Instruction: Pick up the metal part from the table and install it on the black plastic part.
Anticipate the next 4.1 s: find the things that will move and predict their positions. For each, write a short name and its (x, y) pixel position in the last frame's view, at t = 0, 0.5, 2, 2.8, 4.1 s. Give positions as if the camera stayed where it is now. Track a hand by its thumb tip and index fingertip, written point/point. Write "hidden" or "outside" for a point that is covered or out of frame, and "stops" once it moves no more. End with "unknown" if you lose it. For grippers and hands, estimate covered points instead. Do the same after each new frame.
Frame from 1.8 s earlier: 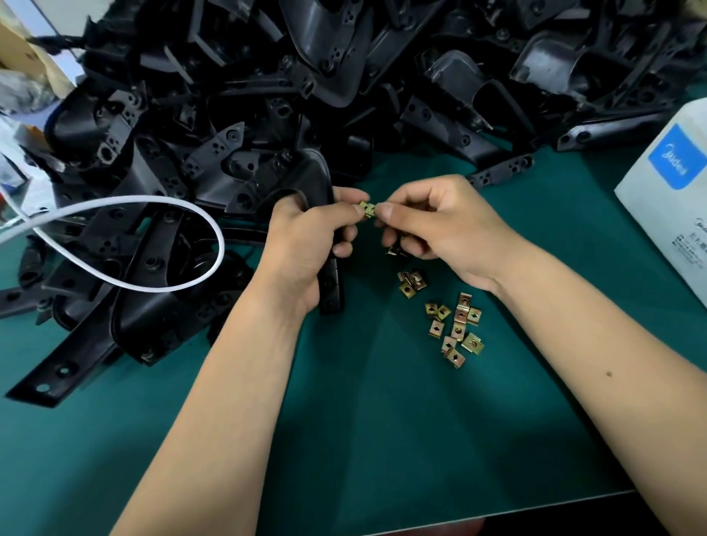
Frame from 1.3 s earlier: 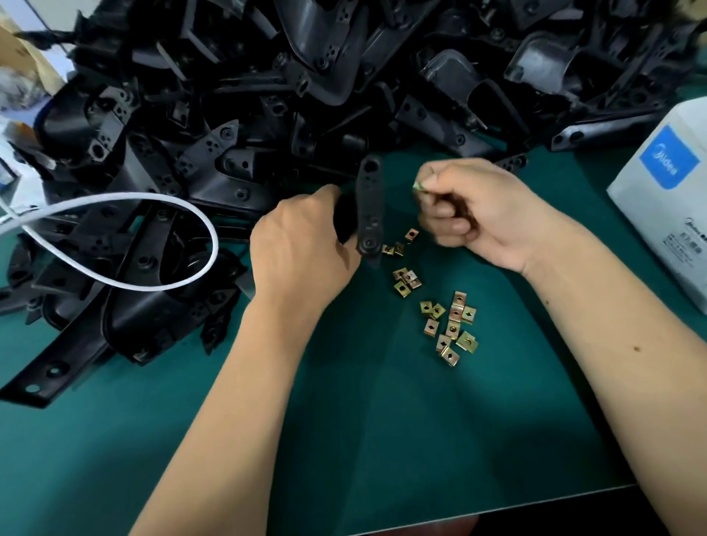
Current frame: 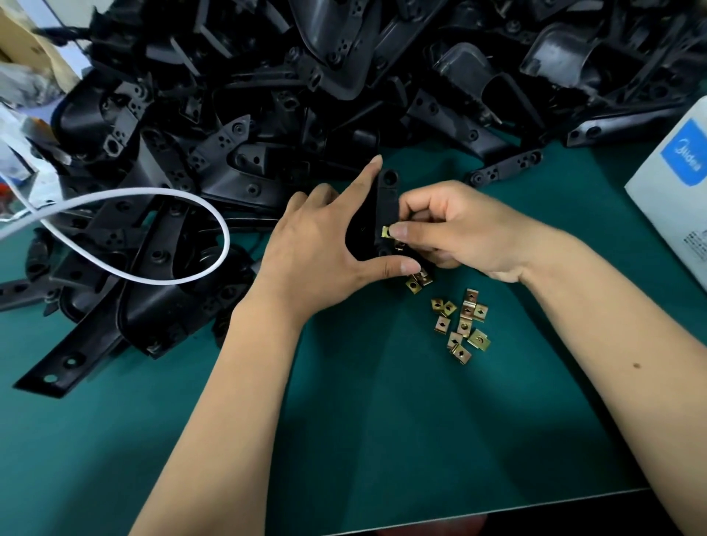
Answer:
black plastic bracket: (376, 216) (321, 179) (372, 210) (380, 213) (399, 210)
brass metal clip: (388, 232) (338, 182) (387, 220) (393, 226) (397, 226)
brass metal clip: (422, 231) (422, 231) (403, 182) (401, 190) (397, 190)
left hand: (415, 259)/(371, 153) (372, 183)/(296, 126) (410, 228)/(363, 147) (419, 238)/(373, 152) (410, 220)/(374, 159)
right hand: (395, 230)/(406, 242) (399, 176)/(401, 198) (411, 178)/(406, 194) (404, 185)/(404, 205) (404, 169)/(411, 209)

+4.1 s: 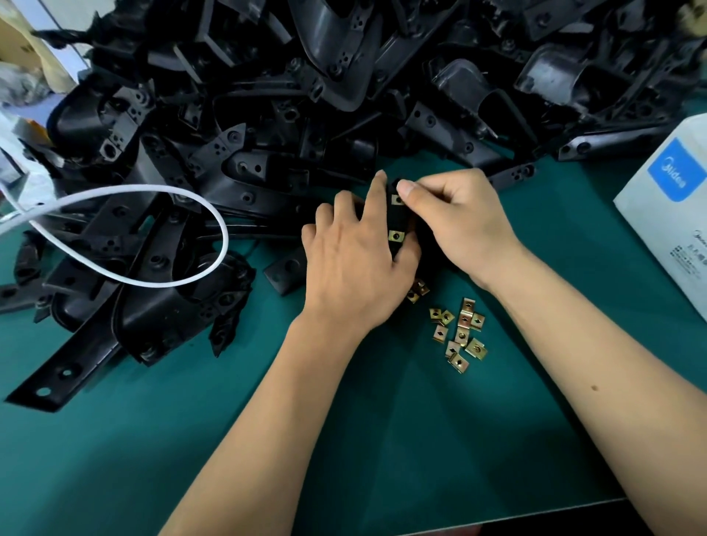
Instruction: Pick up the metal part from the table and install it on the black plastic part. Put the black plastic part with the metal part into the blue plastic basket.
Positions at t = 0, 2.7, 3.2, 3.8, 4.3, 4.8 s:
black plastic bracket: (510, 157) hidden hidden (511, 134) (378, 141) (346, 152)
brass metal clip: hidden hidden hidden hidden (451, 227) (434, 237)

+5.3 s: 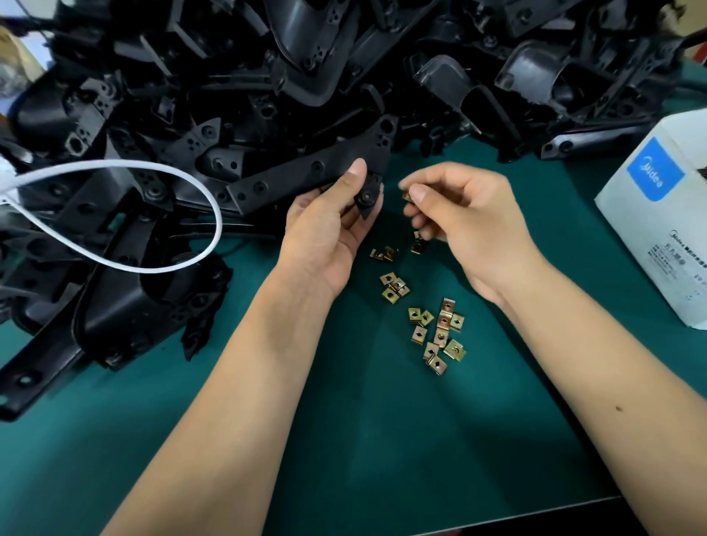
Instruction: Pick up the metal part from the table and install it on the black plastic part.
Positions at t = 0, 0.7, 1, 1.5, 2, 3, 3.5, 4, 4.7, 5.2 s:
black plastic bracket: (337, 161) (348, 160) (357, 160) (367, 159) (363, 159) (372, 159) (380, 162) (383, 166) (402, 167) (405, 155)
brass metal clip: (408, 196) (405, 188) (408, 187) (409, 183) (399, 199) (408, 191) (416, 198) (416, 208) hidden hidden
brass metal clip: (418, 246) (418, 246) (418, 246) (418, 246) (418, 246) (436, 173) (445, 161) (439, 170) hidden hidden
left hand: (364, 171)/(365, 174) (374, 178)/(377, 182) (382, 177)/(384, 181) (398, 175)/(396, 182) (394, 184)/(380, 179) (396, 179)/(401, 176) (405, 186)/(411, 184) (409, 195)/(413, 198) (418, 199)/(409, 191) (420, 190)/(413, 189)
right hand: (414, 193)/(404, 191) (412, 184)/(405, 197) (409, 183)/(407, 198) (414, 175)/(415, 198) (438, 177)/(430, 189) (438, 177)/(441, 167) (442, 172)/(447, 167) (436, 181)/(441, 177) (427, 168)/(427, 184) (433, 164)/(440, 179)

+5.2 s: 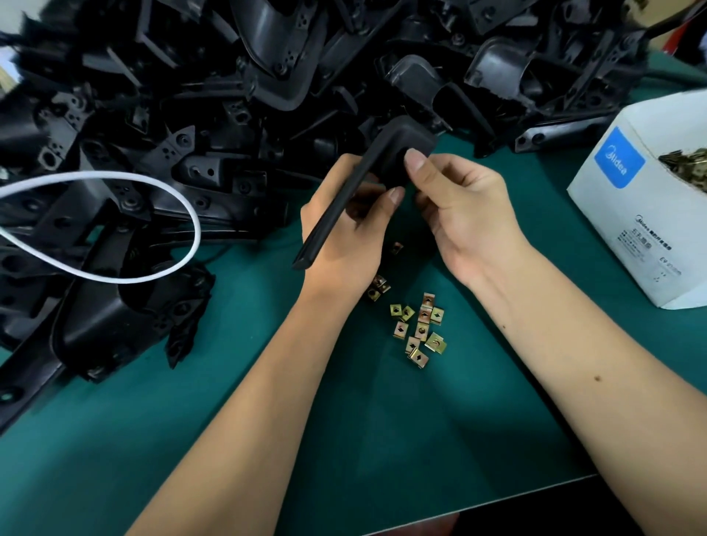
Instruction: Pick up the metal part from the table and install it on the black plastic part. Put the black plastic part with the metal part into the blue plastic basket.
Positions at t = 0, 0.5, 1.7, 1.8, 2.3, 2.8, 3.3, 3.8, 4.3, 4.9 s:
black plastic bracket: (378, 155) (372, 161) outside outside outside hidden hidden hidden hidden hidden
black plastic bracket: (175, 172) (175, 172) hidden hidden hidden hidden hidden (190, 187) (245, 154) (323, 215)
left hand: (395, 188)/(388, 187) (390, 199)/(381, 205) outside outside outside outside (233, 195)/(239, 179) (140, 185)/(141, 187) (280, 158)/(278, 139) (357, 228)/(300, 227)
right hand: (405, 162)/(413, 177) (394, 172)/(399, 189) outside outside outside outside (281, 256)/(290, 214) (212, 222)/(212, 186) (283, 197)/(290, 191) (365, 256)/(372, 243)

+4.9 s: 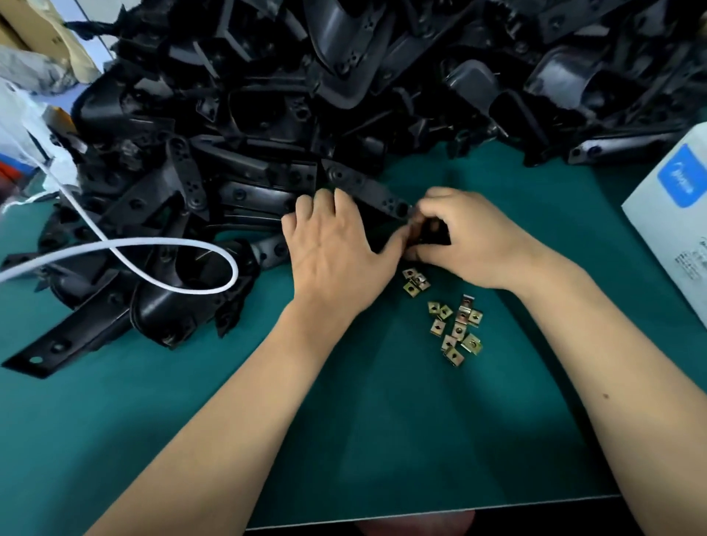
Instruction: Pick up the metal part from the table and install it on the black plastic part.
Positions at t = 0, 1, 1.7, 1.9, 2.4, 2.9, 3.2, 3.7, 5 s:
black plastic bracket: (370, 210) (379, 222) (375, 216) (375, 219) (381, 225) (375, 217) (383, 223) (403, 231) (400, 234)
brass metal clip: hidden (414, 204) (406, 210) (404, 216) (403, 231) (396, 214) (392, 208) (419, 231) (422, 236)
brass metal clip: hidden hidden hidden hidden hidden hidden (416, 239) (409, 186) (394, 210)
left hand: (403, 225)/(346, 220) (412, 240)/(385, 216) (416, 230)/(389, 217) (414, 234)/(391, 218) (417, 244)/(380, 235) (412, 226)/(379, 221) (374, 186)/(348, 239) (404, 211)/(386, 213) (409, 212)/(383, 208)
right hand: (407, 253)/(416, 242) (416, 193)/(412, 199) (410, 201)/(408, 198) (406, 206)/(405, 202) (402, 223)/(395, 193) (427, 193)/(420, 192) (403, 249)/(416, 236) (417, 175)/(410, 189) (399, 192)/(398, 217)

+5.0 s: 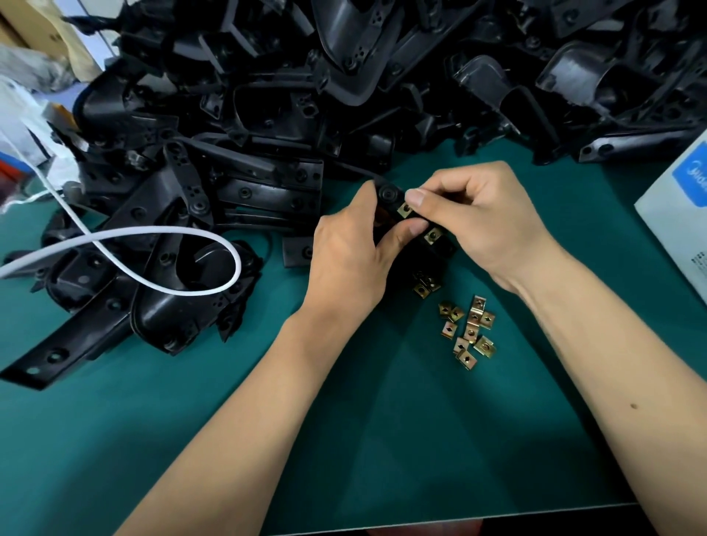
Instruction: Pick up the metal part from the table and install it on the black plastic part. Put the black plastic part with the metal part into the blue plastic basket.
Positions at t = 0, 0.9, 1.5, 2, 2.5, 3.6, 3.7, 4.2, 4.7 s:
black plastic bracket: (411, 234) (398, 242) outside outside outside hidden hidden hidden hidden
black plastic bracket: (86, 328) (86, 328) (86, 328) (86, 328) (86, 328) (86, 328) (86, 328) (185, 293) (300, 240)
brass metal clip: (433, 235) (424, 213) outside hidden hidden hidden hidden hidden hidden
brass metal clip: (405, 209) (387, 206) outside hidden hidden hidden hidden hidden hidden
left hand: (421, 212)/(392, 207) (396, 220)/(392, 206) outside outside outside (315, 147)/(330, 154) (247, 134)/(263, 144) (69, 194)/(91, 204) (136, 166)/(149, 180)
right hand: (410, 191)/(409, 217) (415, 227)/(425, 218) outside outside outside (355, 241)/(347, 229) (276, 290)/(261, 247) (189, 333)/(157, 253) (342, 229)/(285, 197)

